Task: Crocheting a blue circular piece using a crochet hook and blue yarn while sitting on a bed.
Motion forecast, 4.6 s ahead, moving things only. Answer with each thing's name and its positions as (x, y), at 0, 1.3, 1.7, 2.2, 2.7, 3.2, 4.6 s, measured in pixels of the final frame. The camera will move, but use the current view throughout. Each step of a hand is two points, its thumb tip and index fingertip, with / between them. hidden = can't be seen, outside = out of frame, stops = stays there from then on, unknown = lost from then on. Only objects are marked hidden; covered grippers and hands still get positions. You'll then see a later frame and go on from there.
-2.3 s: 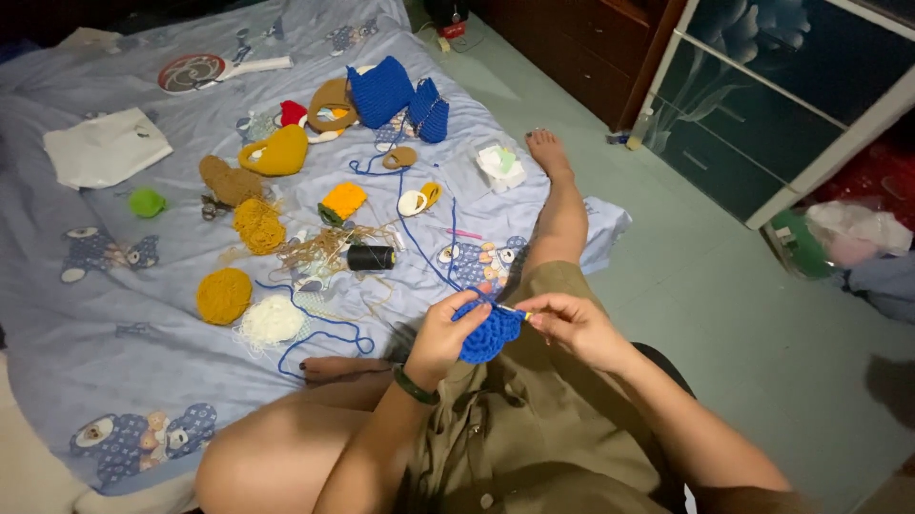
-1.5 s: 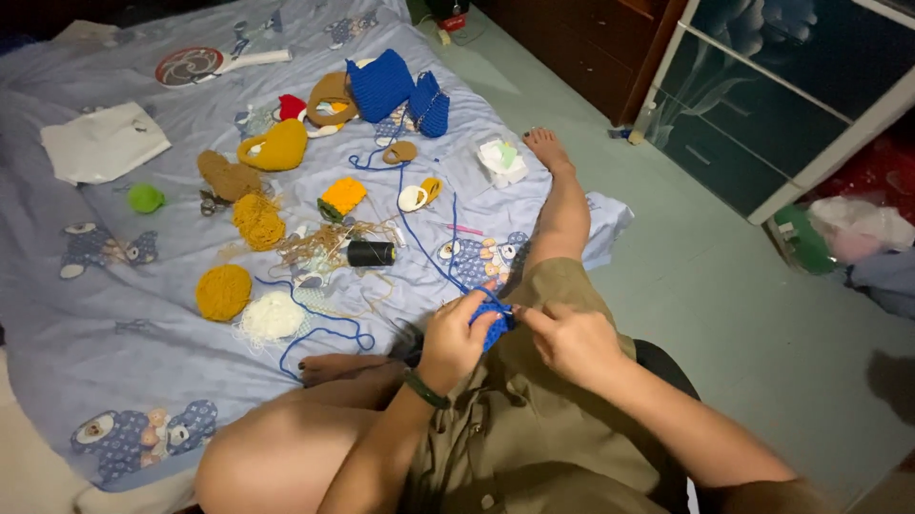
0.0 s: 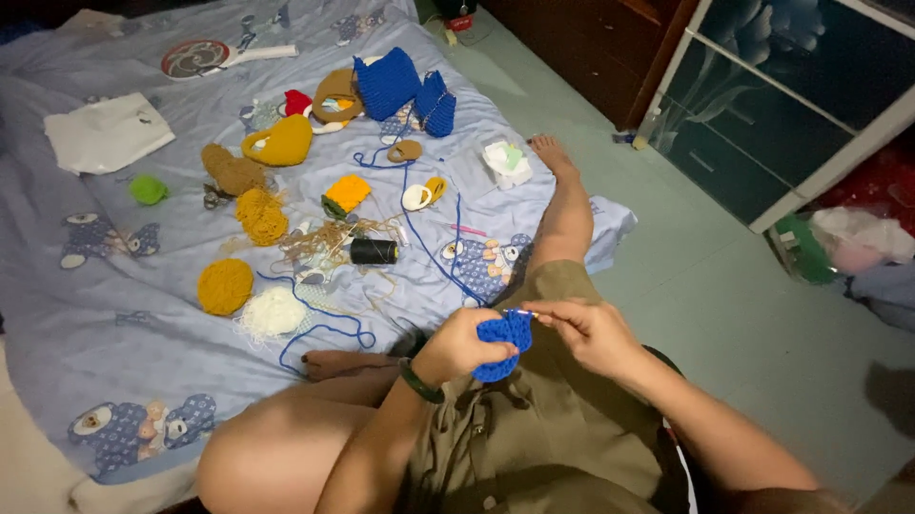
blue circular crochet piece with trailing yarn: (502, 344) (491, 343) (492, 340) (483, 364) (497, 354) (508, 322) (501, 382)
yellow-handled crochet hook: (535, 314) (517, 326) (525, 310) (550, 333) (535, 323) (524, 323) (537, 337)
left hand: (516, 353)/(506, 346) (507, 333)/(509, 301) (512, 324)/(505, 293) (507, 363)/(506, 343) (504, 350)/(507, 338) (519, 330)/(518, 310) (526, 375)/(517, 353)
right hand: (553, 319)/(529, 310) (522, 329)/(500, 315) (528, 313)/(528, 288) (560, 332)/(567, 336) (540, 325)/(517, 311) (527, 321)/(511, 314) (545, 335)/(528, 330)

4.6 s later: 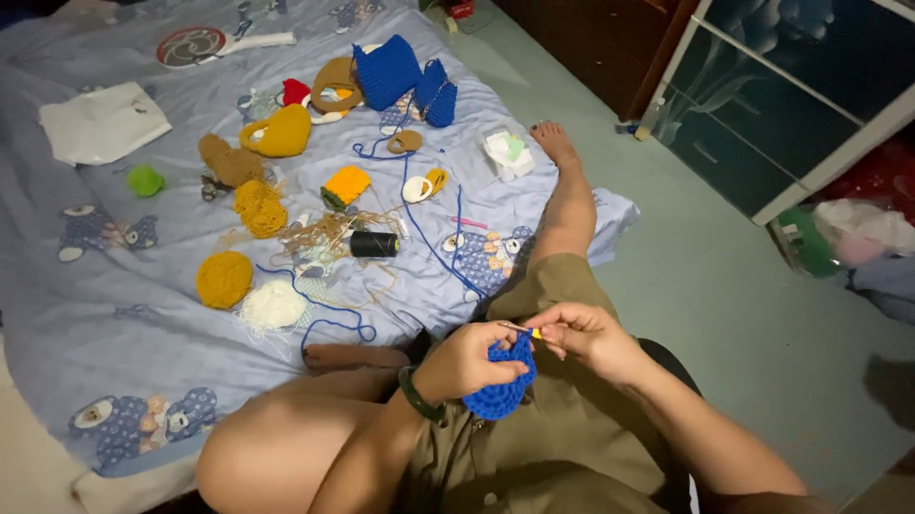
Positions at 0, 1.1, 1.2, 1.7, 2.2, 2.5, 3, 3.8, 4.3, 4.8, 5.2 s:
blue circular crochet piece with trailing yarn: (500, 378) (496, 334) (495, 335) (492, 344) (495, 319) (493, 315) (495, 335) (490, 332) (497, 339) (493, 367) (494, 358)
yellow-handled crochet hook: (536, 333) (536, 310) (537, 315) (529, 325) (516, 318) (515, 305) (524, 329) (526, 325) (524, 312) (568, 331) (534, 335)
left hand: (526, 371)/(516, 349) (498, 319)/(504, 299) (496, 316)/(502, 300) (498, 320)/(500, 311) (507, 318)/(498, 293) (506, 312)/(488, 294) (492, 333)/(506, 312) (499, 339)/(502, 298) (516, 333)/(511, 300) (514, 370)/(516, 346) (515, 352)/(509, 334)
right hand: (544, 331)/(527, 326) (541, 313)/(524, 293) (539, 314)/(520, 295) (544, 330)/(529, 327) (520, 327)/(513, 325) (519, 308)/(512, 302) (569, 326)/(521, 323) (532, 328)/(506, 316) (528, 317)/(524, 292) (569, 337)/(574, 341) (544, 335)/(516, 315)

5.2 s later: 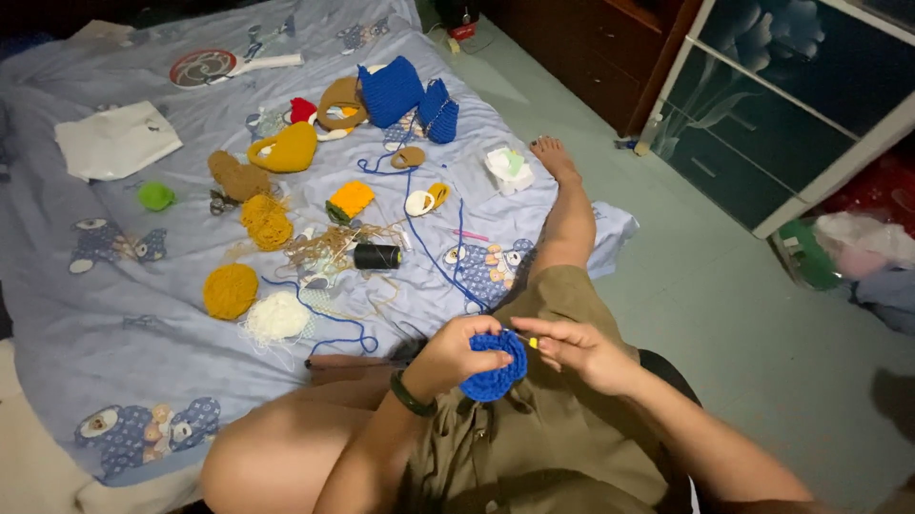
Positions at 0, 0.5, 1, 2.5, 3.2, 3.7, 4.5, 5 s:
blue circular crochet piece with trailing yarn: (493, 366) (494, 362) (514, 335) (499, 359) (493, 347) (484, 359) (470, 340) (479, 329)
yellow-handled crochet hook: (533, 343) (522, 335) (524, 323) (531, 331) (528, 322) (517, 341) (500, 323) (501, 327)
left hand: (515, 359)/(508, 342) (507, 360)/(502, 344) (511, 331)/(513, 297) (507, 366)/(506, 323) (494, 327)/(500, 314) (487, 331)/(491, 326) (466, 316)/(468, 303) (481, 316)/(474, 306)
right hand: (543, 342)/(516, 323) (528, 337)/(509, 327) (526, 322)/(516, 314) (538, 336)/(523, 324) (532, 327)/(519, 310) (540, 346)/(519, 343) (522, 334)/(509, 328) (521, 338)/(505, 329)

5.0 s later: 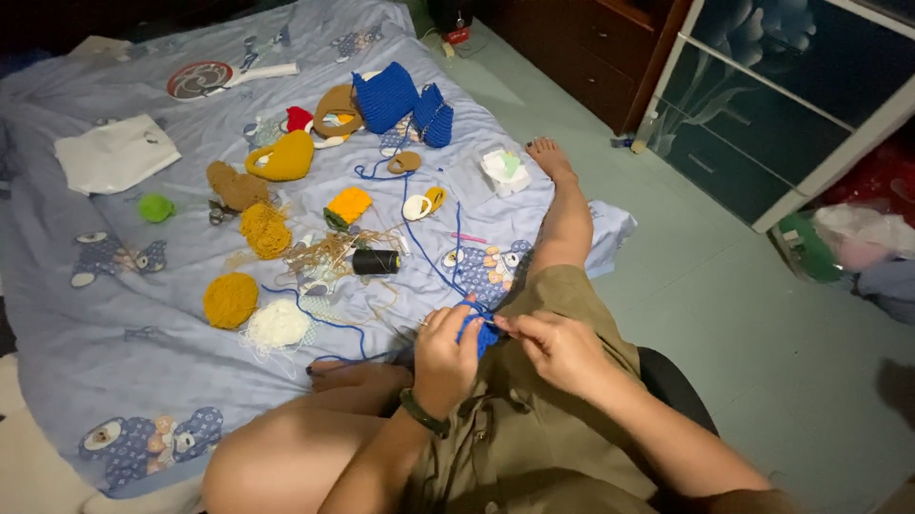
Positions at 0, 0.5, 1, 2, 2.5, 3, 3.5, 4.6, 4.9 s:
blue circular crochet piece with trailing yarn: (480, 330) (464, 329) (477, 304) (493, 351) (499, 348) (493, 356) (500, 333) (494, 375) (488, 371)
yellow-handled crochet hook: (502, 327) (492, 321) (493, 310) (530, 333) (520, 317) (516, 334) (516, 323) (519, 344) (522, 348)
left hand: (482, 317)/(475, 307) (464, 306)/(461, 293) (486, 308)/(471, 290) (499, 344)/(492, 332) (507, 351)/(502, 344) (494, 355)/(505, 317) (512, 327)/(501, 311) (513, 365)/(514, 348) (496, 364)/(496, 319)
right hand: (523, 338)/(506, 330) (510, 334)/(499, 326) (501, 315)/(494, 314) (534, 337)/(511, 327) (523, 325)/(506, 307) (527, 338)/(505, 327) (520, 326)/(513, 310) (523, 340)/(498, 329) (529, 350)/(507, 340)

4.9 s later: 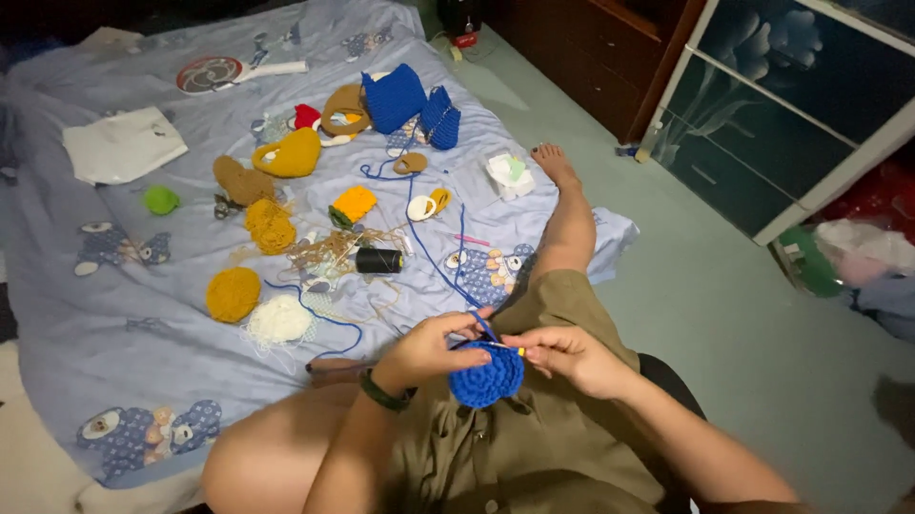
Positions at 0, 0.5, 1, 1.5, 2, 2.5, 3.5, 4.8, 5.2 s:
blue circular crochet piece with trailing yarn: (486, 373) (492, 362) (500, 364) (495, 354) (478, 372) (490, 365) (495, 353) (489, 342) (481, 341)
yellow-handled crochet hook: (520, 351) (518, 331) (522, 333) (523, 329) (540, 337) (536, 341) (530, 343) (524, 351) (519, 348)
left hand: (494, 366)/(495, 321) (505, 348)/(492, 298) (514, 348)/(504, 308) (503, 342)/(493, 290) (494, 359)/(502, 309) (504, 357)/(511, 319) (477, 307)/(472, 339) (453, 303)/(446, 346) (442, 303)/(439, 351)
right hand: (527, 353)/(506, 343) (521, 333)/(516, 315) (526, 336)/(524, 330) (527, 329)/(531, 328) (554, 336)/(561, 348) (537, 350)/(534, 349) (509, 362)/(515, 357) (509, 359)/(509, 348) (516, 356)/(509, 343)

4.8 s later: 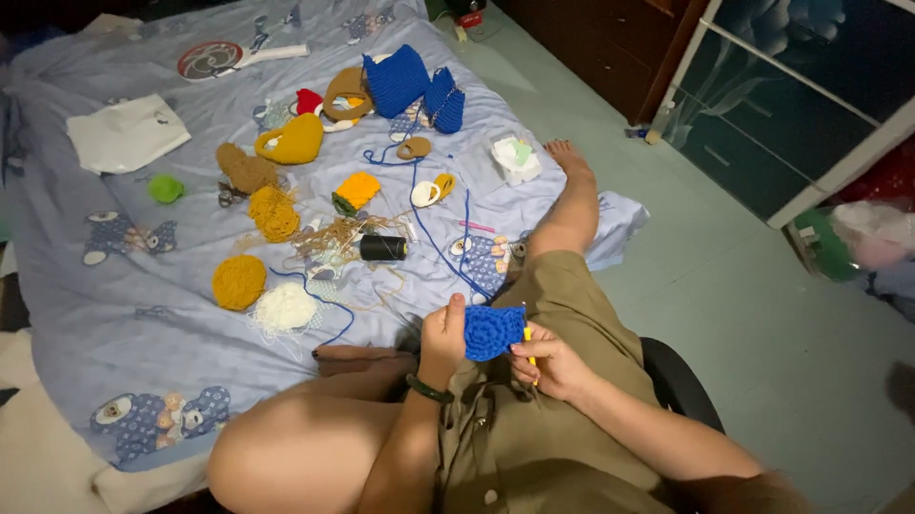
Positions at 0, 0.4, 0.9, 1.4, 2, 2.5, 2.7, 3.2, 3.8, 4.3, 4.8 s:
blue circular crochet piece with trailing yarn: (493, 331) (485, 331) (481, 333) (482, 335) (486, 353) (486, 356) (486, 356) (493, 361) (503, 400) (497, 349) (500, 320)
yellow-handled crochet hook: (529, 341) (523, 338) (521, 341) (520, 344) (509, 331) (507, 320) (508, 323) (515, 335) (518, 351) (528, 319) (513, 311)
left hand: (456, 293)/(450, 336) (445, 293)/(442, 341) (443, 292)/(440, 341) (449, 291)/(439, 339) (499, 342)/(495, 313) (500, 339)/(486, 344) (500, 342)/(493, 339) (505, 354)/(484, 298) (456, 309)/(449, 331) (496, 352)/(498, 319) (495, 330)/(498, 299)
right hand: (514, 349)/(513, 338) (521, 346)/(513, 333) (517, 335)/(512, 332) (515, 333)/(509, 332) (511, 337)/(509, 344) (506, 324)/(490, 307) (505, 325)/(488, 307) (498, 349)/(486, 326) (501, 373)/(502, 372) (515, 330)/(500, 316) (510, 317)/(506, 307)

